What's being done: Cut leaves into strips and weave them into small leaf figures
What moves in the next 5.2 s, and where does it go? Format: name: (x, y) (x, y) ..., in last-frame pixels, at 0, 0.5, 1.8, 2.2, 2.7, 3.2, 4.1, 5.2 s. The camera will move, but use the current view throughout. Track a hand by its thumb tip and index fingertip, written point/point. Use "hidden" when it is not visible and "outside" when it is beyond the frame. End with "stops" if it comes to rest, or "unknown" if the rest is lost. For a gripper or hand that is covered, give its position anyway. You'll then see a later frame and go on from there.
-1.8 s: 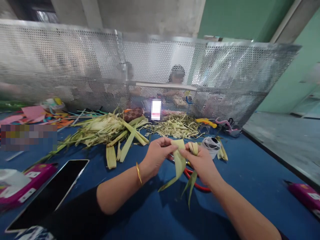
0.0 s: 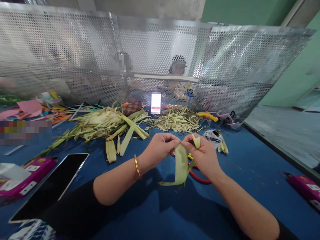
bunch of green leaf strips: (181, 162) (181, 158) (141, 121) (178, 151) (175, 155) (172, 159) (174, 164) (170, 166)
left hand: (181, 141)/(181, 147) (183, 137)/(181, 143) (142, 116)/(140, 118) (177, 134)/(174, 136) (178, 138)/(177, 142) (181, 146)/(180, 152) (178, 145)/(180, 154) (184, 147)/(184, 155)
right hand: (183, 142)/(186, 148) (181, 141)/(185, 143) (277, 167)/(277, 156) (179, 135)/(182, 131) (175, 140)/(180, 142) (179, 136)/(179, 143) (177, 139)/(173, 134) (184, 139)/(174, 132)

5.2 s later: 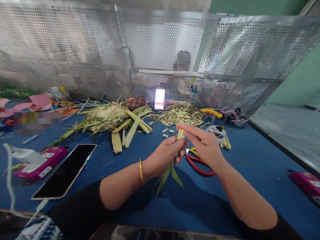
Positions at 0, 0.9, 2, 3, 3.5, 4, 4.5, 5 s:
bunch of green leaf strips: (173, 157) (173, 155) (173, 123) (162, 143) (154, 141) (179, 139) stops
left hand: (187, 139)/(186, 147) (186, 139)/(183, 147) (157, 123)/(156, 129) (160, 127)/(159, 128) (165, 124)/(164, 132) (181, 146)/(183, 152) (180, 141)/(178, 150) (181, 141)/(179, 151)
right hand: (187, 131)/(178, 125) (183, 134)/(178, 128) (215, 118)/(216, 120) (168, 158)/(164, 155) (161, 160)/(162, 158) (178, 138)/(178, 140) (179, 138)/(181, 142) (180, 137)/(183, 141)

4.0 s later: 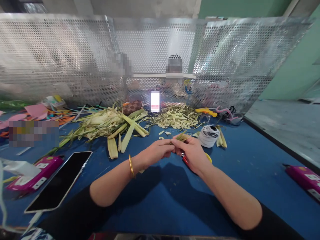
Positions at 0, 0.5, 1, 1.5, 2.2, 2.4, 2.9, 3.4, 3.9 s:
bunch of green leaf strips: (173, 141) (172, 142) (172, 142) (172, 140) (157, 150) (153, 149) (149, 152) (150, 150) (146, 151)
red and yellow scissors: (189, 160) (189, 160) (189, 160) (189, 160) (189, 160) (189, 157) (162, 161) stops
left hand: (175, 148)/(177, 155) (174, 143)/(173, 152) (175, 143)/(173, 153) (174, 143)/(173, 153) (168, 137)/(170, 143) (162, 133)/(164, 138) (159, 132)/(161, 136) (160, 133)/(161, 137) (157, 132)/(158, 136)
right hand: (171, 140)/(172, 143) (172, 140)/(175, 144) (174, 139)/(177, 143) (173, 142)/(173, 141) (184, 145)/(183, 142) (195, 156)/(195, 154) (179, 149)/(177, 148) (192, 134)/(191, 136) (209, 101)/(208, 109)

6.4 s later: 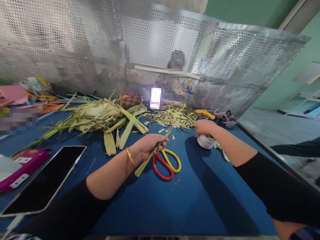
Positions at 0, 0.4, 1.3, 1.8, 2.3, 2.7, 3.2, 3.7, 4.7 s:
bunch of green leaf strips: (154, 152) (154, 153) (154, 153) (154, 153) (153, 154) (157, 160) (153, 155) (141, 143) (141, 146)
red and yellow scissors: (164, 161) (164, 161) (164, 161) (164, 161) (164, 161) (164, 161) (164, 161) (164, 161) (201, 175)
white spool of thin wire: (206, 140) (206, 140) (206, 140) (206, 140) (206, 140) (206, 140) (206, 140) (210, 138) (214, 139)
left hand: (168, 139)/(167, 142) (168, 139)/(167, 142) (167, 139)/(167, 143) (166, 139)/(167, 143) (167, 139)/(167, 143) (173, 146)/(172, 150) (167, 140)/(167, 142) (154, 130)/(154, 132) (157, 130)/(155, 132)
right hand: (195, 135)/(196, 131) (193, 131)/(196, 132) (198, 134)/(199, 133) (194, 133)/(194, 129) (191, 143)/(191, 146) (173, 168)/(172, 170) (187, 142)/(189, 139) (207, 135)/(205, 129) (200, 186)/(194, 168)

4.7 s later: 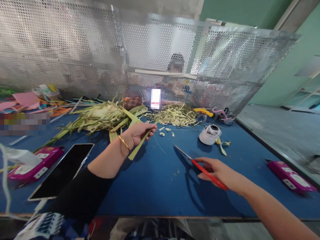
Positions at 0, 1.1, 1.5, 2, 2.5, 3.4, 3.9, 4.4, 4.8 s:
bunch of green leaf strips: (142, 141) (147, 142) (149, 141) (172, 137) (174, 149) (170, 147) (167, 145) (167, 146) (176, 141)
red and yellow scissors: (198, 165) (187, 153) (196, 161) (205, 160) stops
left hand: (157, 127)/(155, 129) (162, 131)/(160, 134) (163, 130)/(163, 134) (181, 130)/(181, 138) (189, 140)/(186, 146) (186, 135)/(182, 139) (181, 134)/(181, 137) (180, 134)/(181, 138) (180, 143)/(179, 147)
right hand: (197, 176)/(192, 161) (181, 148)/(180, 154) (194, 163)/(194, 156) (185, 133)/(181, 131) (184, 136)/(184, 138) (180, 140)/(180, 144) (191, 129)/(190, 134) (199, 125)/(199, 129) (197, 128)/(196, 133)

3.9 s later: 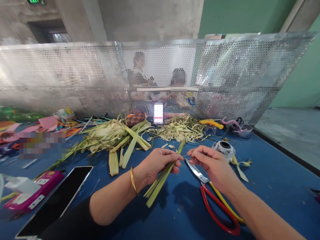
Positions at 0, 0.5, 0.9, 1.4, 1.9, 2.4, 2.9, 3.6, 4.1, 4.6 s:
bunch of green leaf strips: (166, 171) (167, 172) (178, 166) (179, 157) (172, 173) (176, 154) (172, 172) (170, 171) (170, 174) (168, 184)
left hand: (182, 156)/(183, 161) (181, 157)/(183, 161) (183, 168)/(181, 173) (182, 159)/(182, 166) (178, 175)/(178, 182) (179, 155)/(181, 161) (183, 176)/(183, 183) (182, 177)/(183, 185) (184, 161)/(184, 165) (181, 164)/(183, 167)
right hand: (193, 152)/(193, 157) (203, 146)/(204, 150) (199, 150)/(200, 157) (194, 151)/(200, 157) (187, 163)/(192, 171) (186, 168)/(183, 175) (190, 159)/(195, 167) (185, 166)/(191, 174) (189, 159)/(189, 166) (187, 161)/(188, 167)

